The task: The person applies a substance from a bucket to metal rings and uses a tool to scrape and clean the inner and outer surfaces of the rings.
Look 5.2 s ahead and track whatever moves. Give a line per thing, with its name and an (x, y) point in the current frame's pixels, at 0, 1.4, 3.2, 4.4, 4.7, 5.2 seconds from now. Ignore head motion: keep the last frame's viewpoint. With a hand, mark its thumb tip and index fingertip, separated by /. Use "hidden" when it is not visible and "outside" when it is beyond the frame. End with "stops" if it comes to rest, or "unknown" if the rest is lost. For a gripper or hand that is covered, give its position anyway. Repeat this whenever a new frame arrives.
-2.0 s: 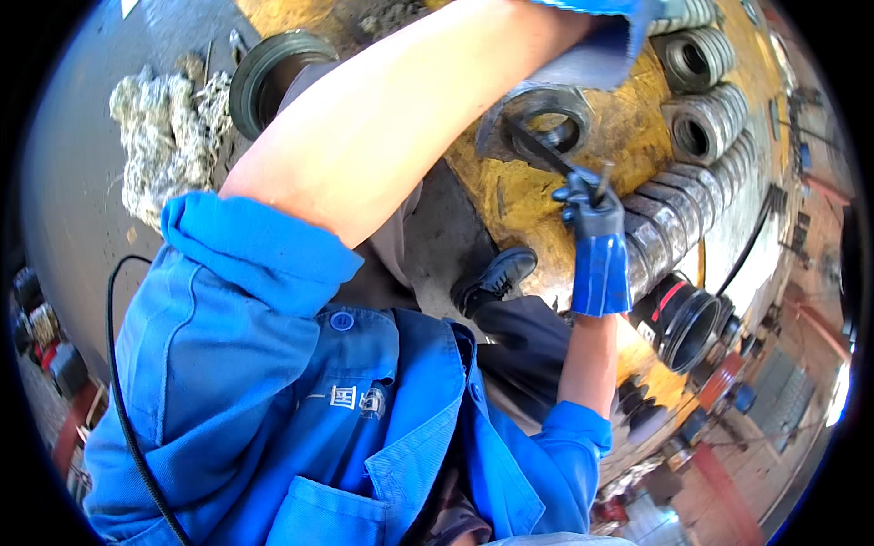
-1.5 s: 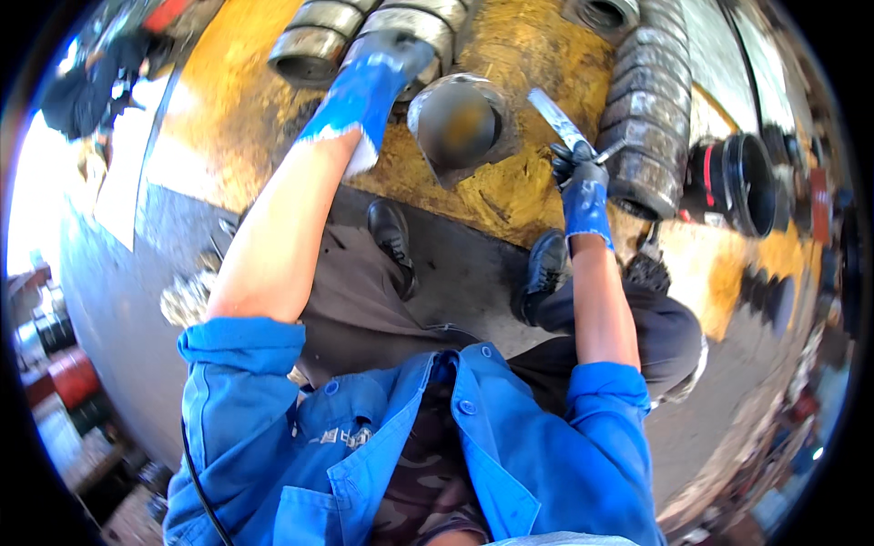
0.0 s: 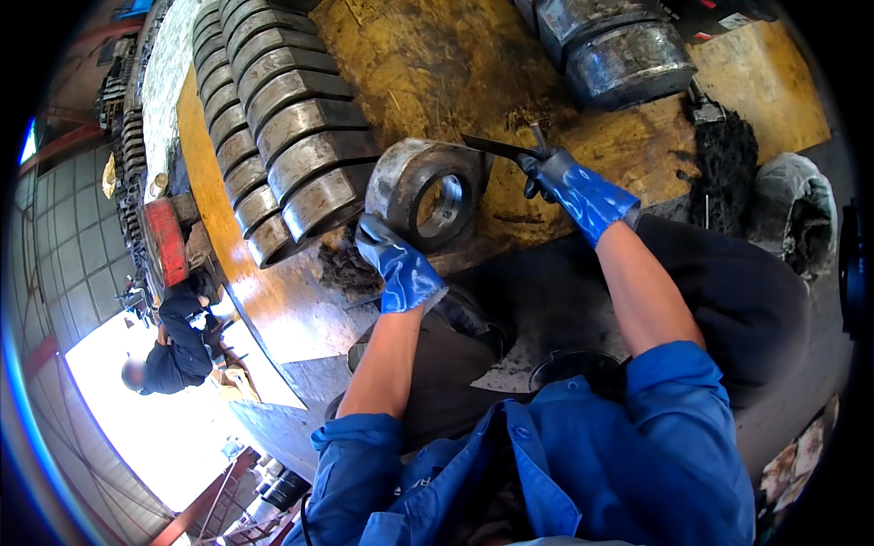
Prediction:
thick steel ring with a flat base: (426, 195) (455, 201) (427, 277) stops
flat metal scraper with crossbar handle: (511, 150) (525, 154) (451, 292) (499, 189) (497, 193) (492, 188)
small green metal bucket: hidden hidden hidden (372, 402) (367, 403) (354, 429)
left hand: (367, 210)/(380, 199) (423, 229)/(401, 225) (485, 253)/(479, 234) (419, 360)/(436, 343) (413, 351)/(405, 342) (397, 379)/(391, 364)
right hand: (515, 157)/(516, 167) (534, 160)/(539, 168) (477, 298)/(477, 282) (538, 212)/(497, 188) (541, 211)/(498, 183) (533, 199)/(488, 176)

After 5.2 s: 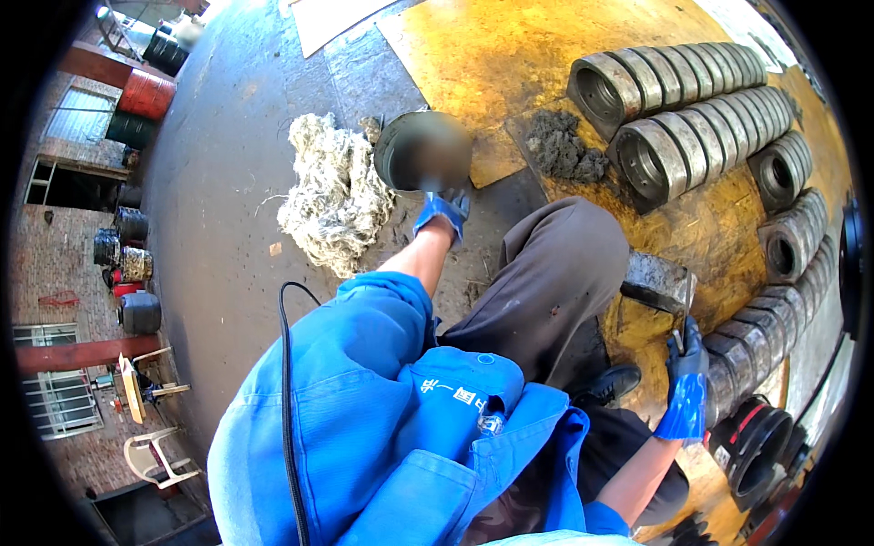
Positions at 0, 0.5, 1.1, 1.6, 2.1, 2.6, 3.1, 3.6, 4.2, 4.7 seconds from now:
flat metal scraper with crossbar handle: (684, 321) (653, 306) (677, 309) (669, 284) (689, 307) (694, 296) (674, 282) (587, 235) (598, 257) (613, 259)
left hand: (435, 188)/(450, 178) (369, 186)/(384, 175) (687, 347)/(688, 320) (678, 332)/(668, 313) (672, 281)/(674, 266) (574, 125)/(617, 105) (675, 328)/(671, 302) (592, 244)/(592, 242) (605, 247)/(602, 259) (610, 255)/(606, 261)
right hand: (680, 348)/(691, 319) (650, 322)/(655, 301) (669, 301)/(667, 294) (663, 313)/(657, 302) (683, 307)/(670, 298) (694, 314)/(686, 300) (657, 306)/(669, 296) (638, 305)/(648, 280) (721, 331)/(725, 314) (683, 267)/(696, 257)

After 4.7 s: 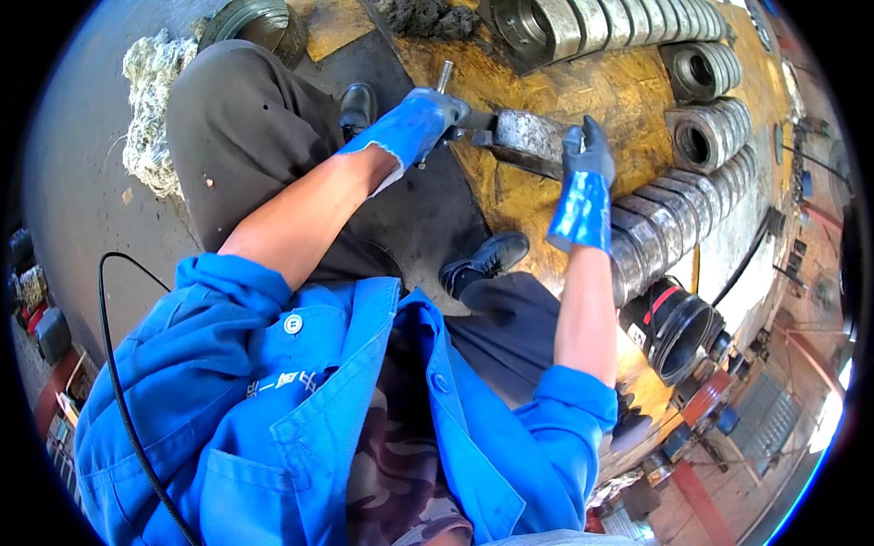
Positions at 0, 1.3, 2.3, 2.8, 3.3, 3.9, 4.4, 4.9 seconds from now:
thick steel ring with a flat base: (535, 143) (516, 123) (512, 123) stops
flat metal scraper with crossbar handle: (467, 119) (466, 106) (454, 130) (458, 126) (457, 118) (467, 111) (448, 120) (450, 129)
left hand: (463, 114)/(460, 122) (462, 102)/(459, 113) (454, 131)/(452, 135) (451, 123)/(449, 136) (458, 116)/(455, 130) (463, 108)/(457, 122) (450, 121)/(449, 130) (450, 133)/(450, 136)
right hand: (564, 128)/(580, 119) (545, 116)/(556, 107) stops

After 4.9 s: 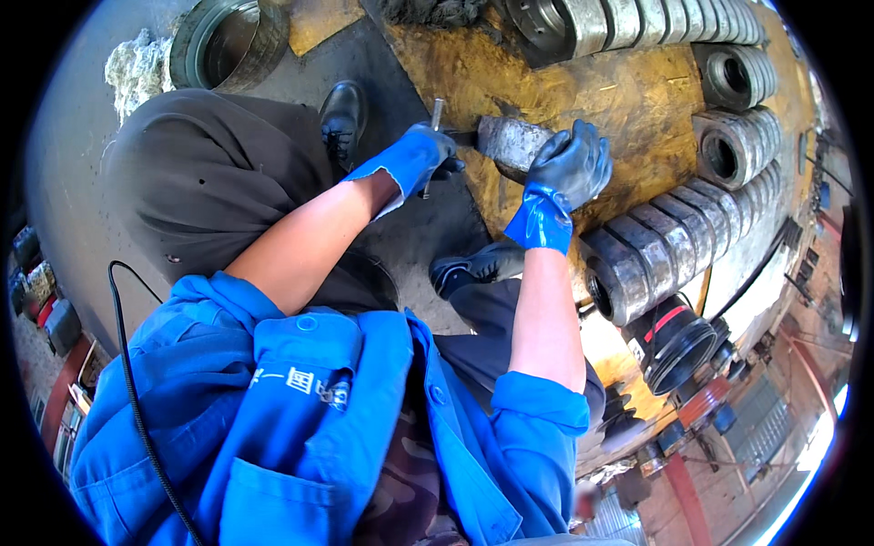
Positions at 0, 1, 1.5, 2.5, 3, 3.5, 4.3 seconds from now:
flat metal scraper with crossbar handle: (457, 138) (475, 128) (473, 119) (510, 165) (507, 166) (484, 163) (489, 153)
left hand: (457, 144)/(456, 145) (466, 139)/(464, 151) (451, 144)/(460, 141) (484, 212)/(492, 195) (477, 206)/(500, 180) (465, 201)/(479, 196) (461, 186)/(487, 159)
right hand: (567, 131)/(581, 123) (568, 134)/(584, 126) (567, 131)/(582, 123) (573, 139)/(583, 121) (566, 154)/(587, 134) (562, 151)/(582, 130) (559, 150)/(580, 131)

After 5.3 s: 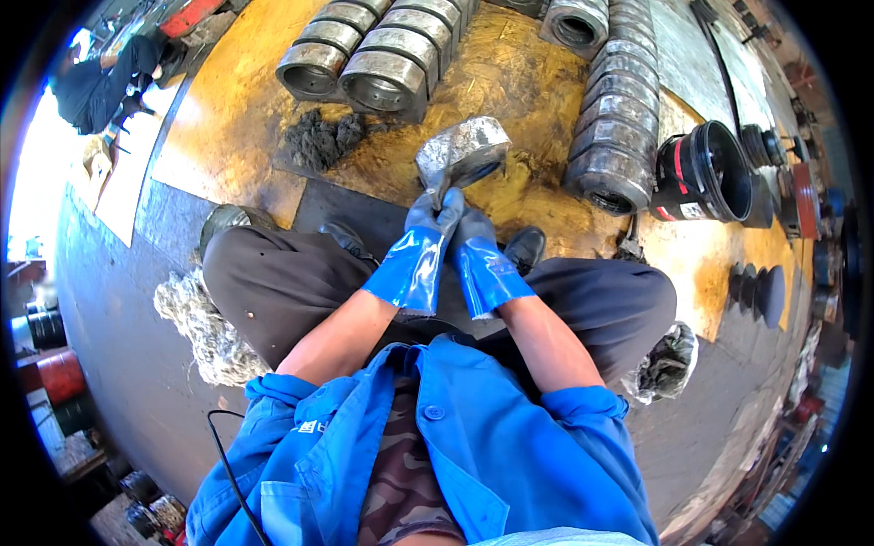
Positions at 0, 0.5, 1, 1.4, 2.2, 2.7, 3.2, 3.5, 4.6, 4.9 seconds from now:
flat metal scraper with crossbar handle: (441, 194) (554, 137) (625, 105) (505, 161) (513, 151) (504, 145) hidden hidden (523, 151) (520, 151)
left hand: (450, 197)/(444, 180) (531, 210)/(525, 166) (450, 54)/(438, 45) (435, 33)/(424, 50) (434, 30)/(429, 42) (423, 30)/(420, 37) (428, 25)/(425, 37) (425, 29)/(423, 41) (433, 34)/(430, 44) (436, 30)/(432, 28)
right hand: (441, 216)/(440, 215) (529, 176)/(520, 155) (615, 143)/(605, 126) (547, 191)/(521, 168) (557, 159)/(539, 156) (570, 160)/(530, 147) unknown

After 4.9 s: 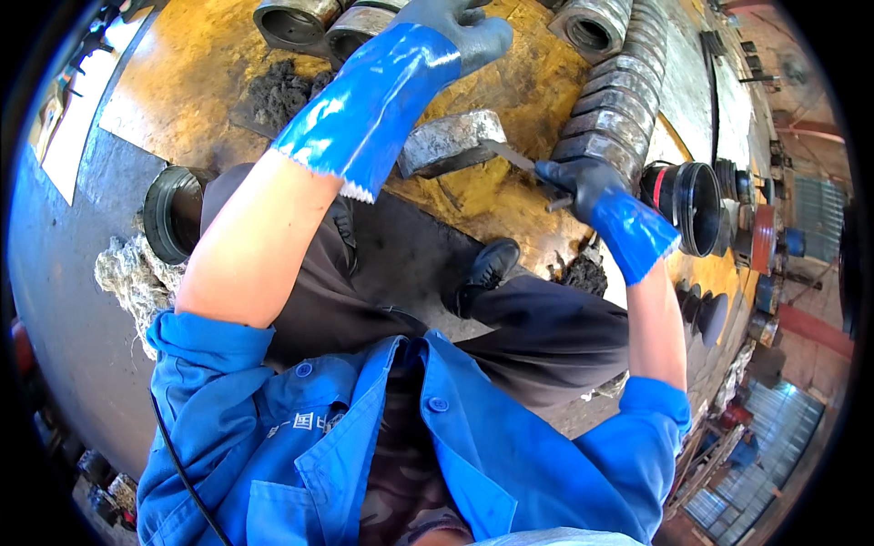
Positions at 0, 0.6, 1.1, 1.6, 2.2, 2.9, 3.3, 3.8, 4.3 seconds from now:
left hand: (503, 26)/(487, 16) (499, 29)/(486, 34) (492, 24)/(478, 33) (495, 22)/(483, 26) (486, 37)/(476, 43) (487, 31)/(479, 35) (488, 36)/(483, 39) (483, 44)/(481, 30) (492, 54)/(479, 22)
right hand: (558, 175)/(549, 167) (553, 179)/(542, 169) (556, 180)/(541, 168) (559, 176)/(545, 168) (543, 185)/(548, 186) (551, 178)/(534, 166) (562, 190)/(536, 168) (558, 193)/(536, 175) (554, 184)/(528, 159)

